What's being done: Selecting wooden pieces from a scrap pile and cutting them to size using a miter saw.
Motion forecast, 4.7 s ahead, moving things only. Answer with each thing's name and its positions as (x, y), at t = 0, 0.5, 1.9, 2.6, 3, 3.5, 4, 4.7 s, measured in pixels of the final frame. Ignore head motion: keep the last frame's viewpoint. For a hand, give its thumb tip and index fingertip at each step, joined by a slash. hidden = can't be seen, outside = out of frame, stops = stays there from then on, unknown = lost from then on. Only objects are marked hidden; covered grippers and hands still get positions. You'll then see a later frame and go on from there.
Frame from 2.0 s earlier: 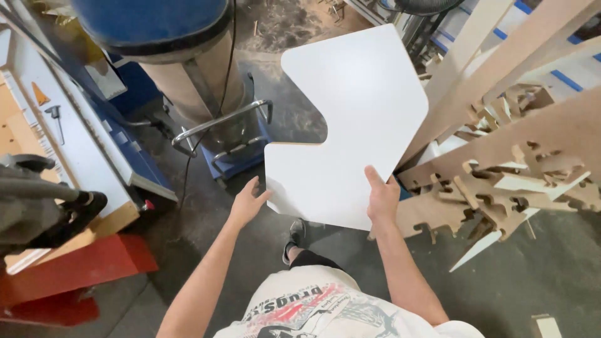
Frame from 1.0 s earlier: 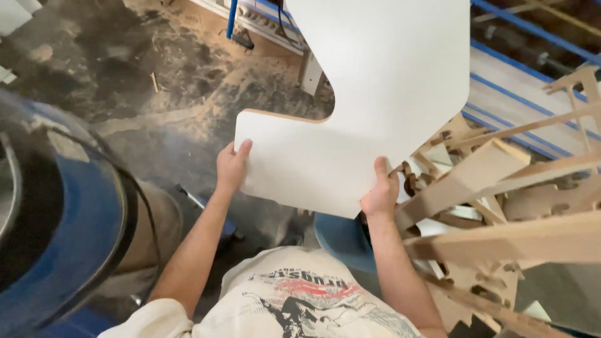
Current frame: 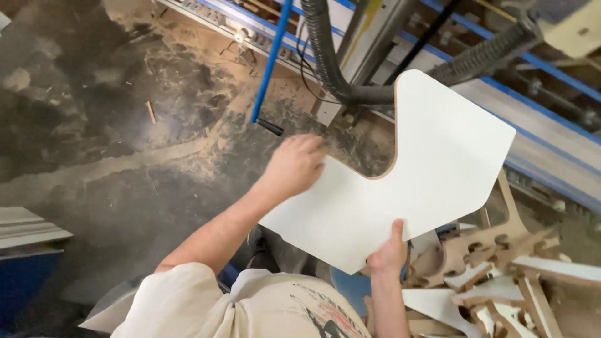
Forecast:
white L-shaped panel: (399, 192) (243, 74) outside outside outside outside outside outside
left hand: (322, 163)/(323, 150) (155, 88)/(153, 70) outside outside outside outside outside outside
right hand: (399, 213)/(388, 216) (305, 121)/(304, 115) outside outside outside outside outside outside

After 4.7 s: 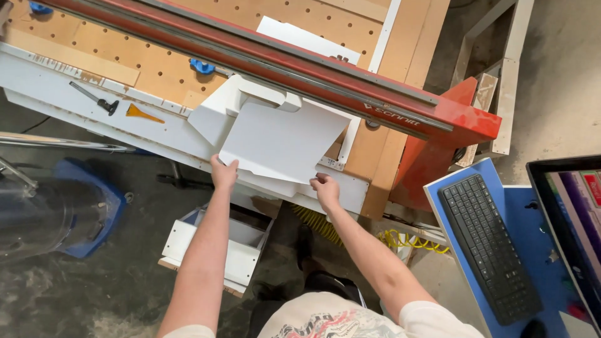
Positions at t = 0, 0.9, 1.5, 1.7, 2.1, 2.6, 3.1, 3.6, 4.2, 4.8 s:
white L-shaped panel: (286, 131) (274, 126) hidden hidden hidden hidden hidden hidden hidden hidden
left hand: (236, 162)/(218, 157) (240, 263)/(233, 252) outside outside outside outside outside outside outside outside
right hand: (311, 180)/(318, 174) (263, 229)/(270, 241) outside outside outside outside outside outside outside outside

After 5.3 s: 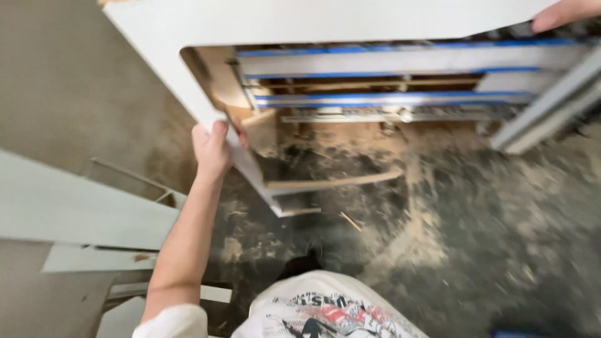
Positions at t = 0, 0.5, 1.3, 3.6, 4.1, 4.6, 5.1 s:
white branching frame offcut: (239, 158) (321, 119) (333, 101) (385, 111) (383, 98) (386, 84) (388, 83)
tapered white offcut with hooked tip: hidden hidden hidden hidden hidden outside (526, 208)
left hand: (227, 120)/(240, 131) (330, 78)/(324, 86) (356, 52)/(349, 62) (413, 52)/(403, 63) (414, 38)/(406, 46) (407, 46)/(403, 44) (435, 23)/(426, 30)

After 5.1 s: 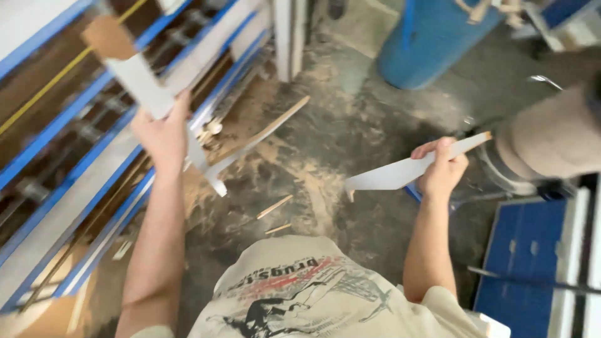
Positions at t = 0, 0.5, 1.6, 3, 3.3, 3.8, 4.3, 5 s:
white branching frame offcut: (195, 152) (365, 115) (463, 16) outside outside outside outside (432, 39)
tapered white offcut with hooked tip: (408, 169) (509, 197) outside outside outside outside outside hidden
left hand: (185, 93)/(184, 105) (359, 65)/(361, 78) (463, 5)/(460, 9) outside outside outside outside outside
right hand: (446, 139)/(426, 158) (523, 172)/(507, 188) outside outside outside outside outside (434, 48)/(424, 42)

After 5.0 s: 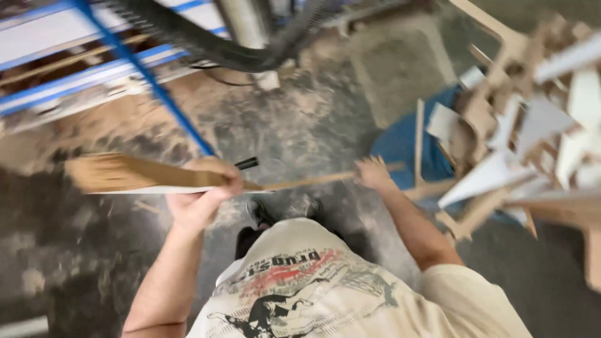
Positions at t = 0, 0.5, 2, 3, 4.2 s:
white branching frame offcut: (244, 186) (146, 242) (118, 243) (158, 202) (148, 232)
left hand: (234, 191)/(229, 180) outside (22, 317)/(33, 316) (86, 279)/(93, 293) (166, 219)/(184, 220)
right hand: (355, 184)/(358, 167) (298, 201)/(308, 199) (229, 202)/(239, 198) (224, 213)/(232, 219) (178, 222)/(180, 216)

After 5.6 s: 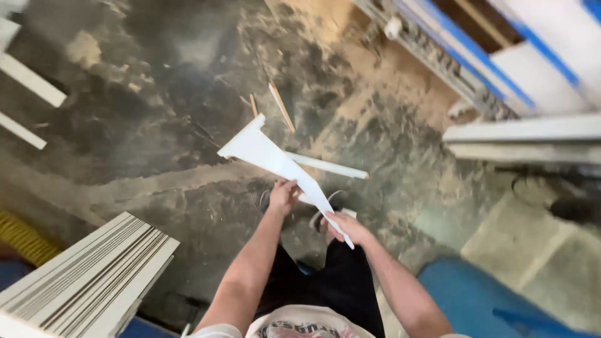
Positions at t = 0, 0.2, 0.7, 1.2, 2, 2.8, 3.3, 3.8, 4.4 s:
white branching frame offcut: (263, 152) (269, 163) (322, 158) (303, 159) (312, 123) (284, 111) (318, 120) (453, 154) outside
narrow white strip: (310, 201) (310, 201) (315, 197) (305, 203) (260, 147) (264, 106) (281, 110) (347, 98) outside
narrow white strip: (327, 166) (327, 166) (327, 166) (330, 168) (318, 145) (281, 132) (309, 152) (395, 183) outside
short white wedge offcut: (282, 107) (282, 107) (282, 107) (282, 107) (282, 107) (275, 107) (311, 121) (401, 155) outside
small wooden stick: (254, 105) (254, 105) (254, 105) (254, 105) (254, 105) (271, 109) (298, 141) (373, 189) outside
left hand: (298, 178)/(294, 181) (306, 190)/(299, 189) (309, 202)/(308, 198) (297, 201)/(301, 197) (249, 157)/(245, 148) (273, 115)/(273, 114) (304, 151)/(301, 151) (368, 192)/(366, 186) outside
right hand: (325, 214)/(324, 223) (312, 214)/(327, 195) (341, 197)/(348, 192) (328, 174)/(332, 166) (314, 145)/(322, 142) (278, 124)/(278, 119) (300, 159)/(309, 155) (356, 221)/(365, 206) outside

